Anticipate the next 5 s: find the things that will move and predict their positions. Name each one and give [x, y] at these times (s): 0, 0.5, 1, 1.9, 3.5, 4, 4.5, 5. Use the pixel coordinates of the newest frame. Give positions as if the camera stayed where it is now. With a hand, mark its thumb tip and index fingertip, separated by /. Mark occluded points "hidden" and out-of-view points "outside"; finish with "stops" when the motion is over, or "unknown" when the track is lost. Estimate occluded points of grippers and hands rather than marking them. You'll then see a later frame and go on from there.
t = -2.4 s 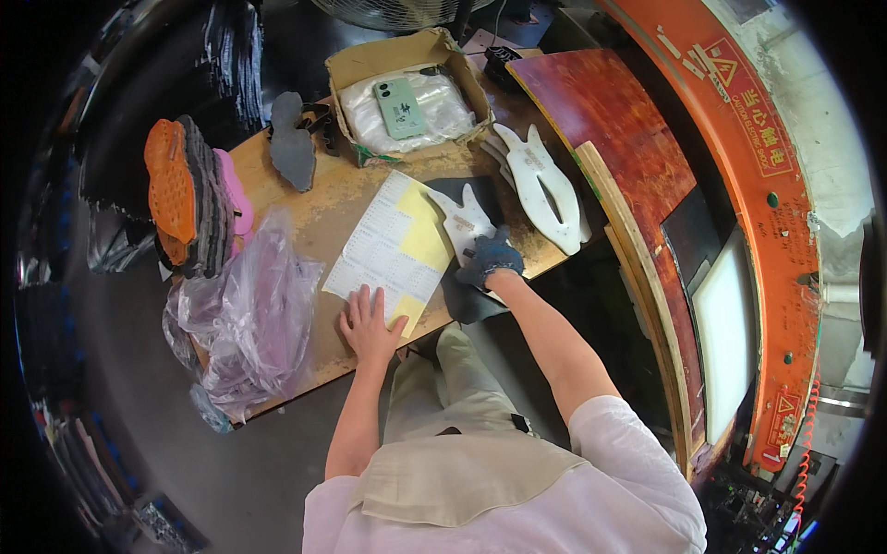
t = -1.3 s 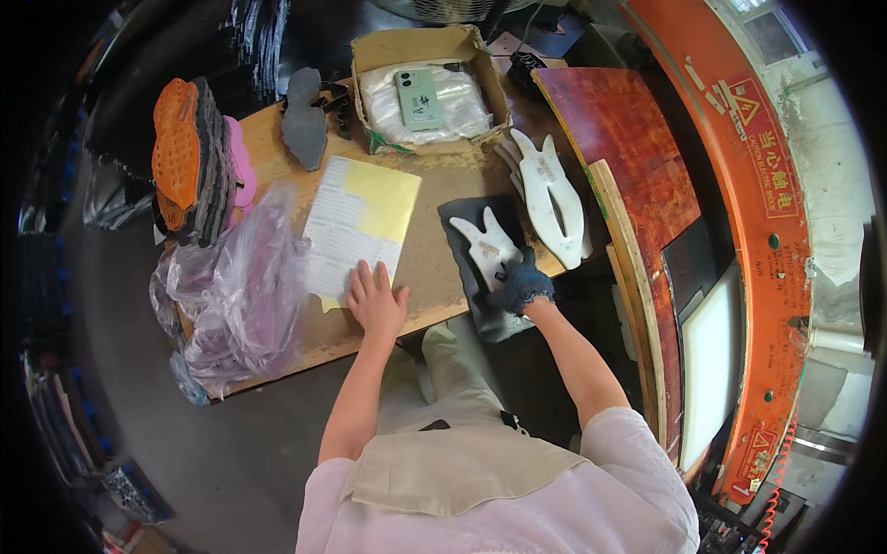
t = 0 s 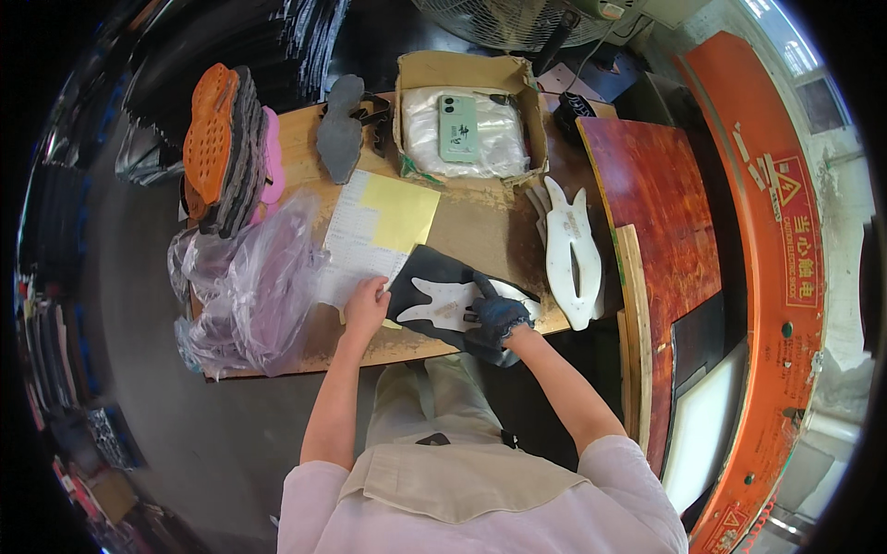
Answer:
mint green phone: [457, 127] [457, 127] [456, 124] [512, 119] [518, 112] stops
clear plastic bag of white items: [478, 136] [478, 136] [478, 136] [452, 136] [448, 128] [447, 134] [449, 139] [444, 132]
left hand: [386, 293]/[384, 282] [403, 270]/[404, 267] [437, 230]/[439, 226] [437, 147]/[434, 144] [479, 163]/[467, 161] [471, 184]/[466, 184] [456, 194]/[453, 190] [466, 174]/[461, 174]
right hand: [474, 332]/[474, 311] [484, 237]/[488, 242] [447, 153]/[477, 143] [519, 123]/[520, 124] [477, 148]/[480, 148] [475, 153]/[482, 151] [487, 126]/[490, 128] [473, 157]/[479, 152]

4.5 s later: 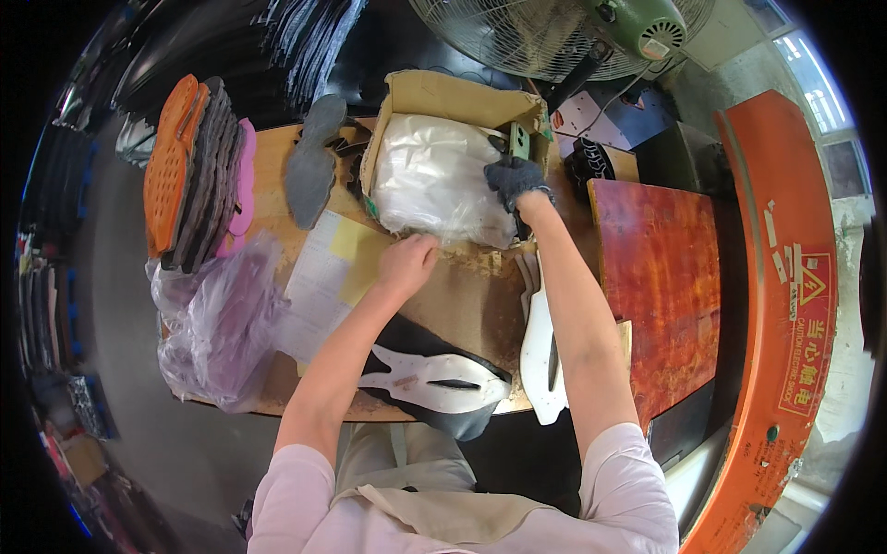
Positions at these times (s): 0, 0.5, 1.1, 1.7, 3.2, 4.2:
left hand: [435, 251]/[433, 245] [451, 226]/[446, 225] [451, 222]/[455, 217] [435, 260]/[437, 259] [449, 236]/[454, 216] [449, 228]/[449, 215]
right hand: [482, 172]/[488, 172] [461, 207]/[470, 201] [472, 190]/[475, 185] [496, 187]/[497, 179] [476, 271]/[475, 261] [454, 310]/[456, 297]

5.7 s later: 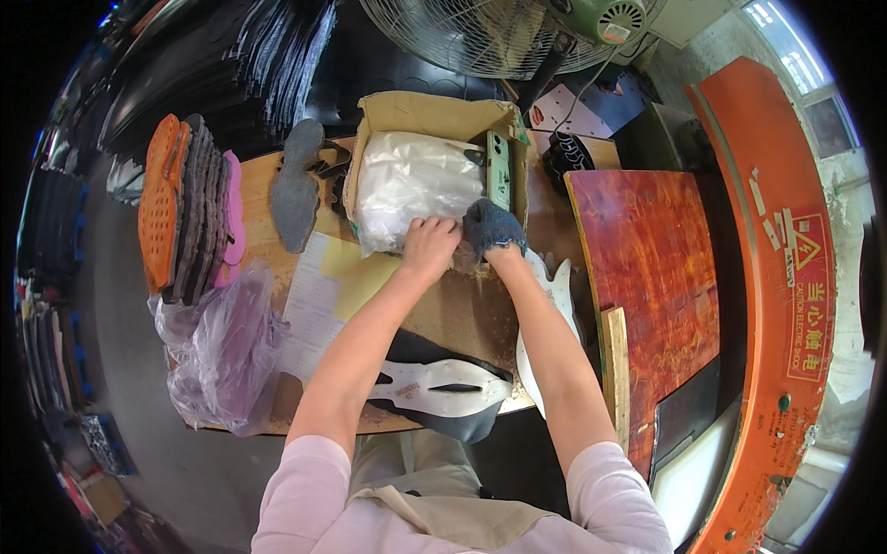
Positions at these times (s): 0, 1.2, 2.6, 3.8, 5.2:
clear plastic bag of white items: [419, 187] [434, 213] [438, 212] [420, 205] [412, 202]
open cardboard box: [437, 173] [437, 173] [439, 194] [433, 195] [430, 196]
left hand: [446, 245]/[456, 233] [413, 260]/[413, 263] [430, 211]/[427, 217] [475, 229]/[476, 228] [465, 240]/[479, 213]
right hand: [471, 217]/[481, 205] [425, 241]/[428, 248] [421, 292]/[427, 285] [467, 226]/[471, 229] [481, 234]/[474, 222]

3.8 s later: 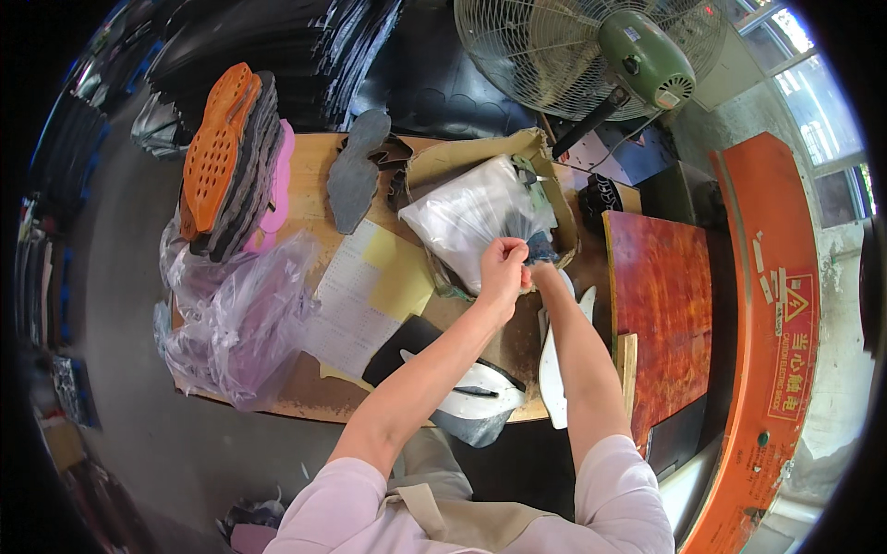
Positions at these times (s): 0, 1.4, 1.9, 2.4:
left hand: [524, 245]/[524, 244] [508, 254]/[526, 232] [495, 227]/[493, 227] [495, 222]/[495, 219]
right hand: [507, 243]/[508, 246] [520, 252]/[513, 241] [514, 252]/[518, 246] [526, 265]/[530, 257]

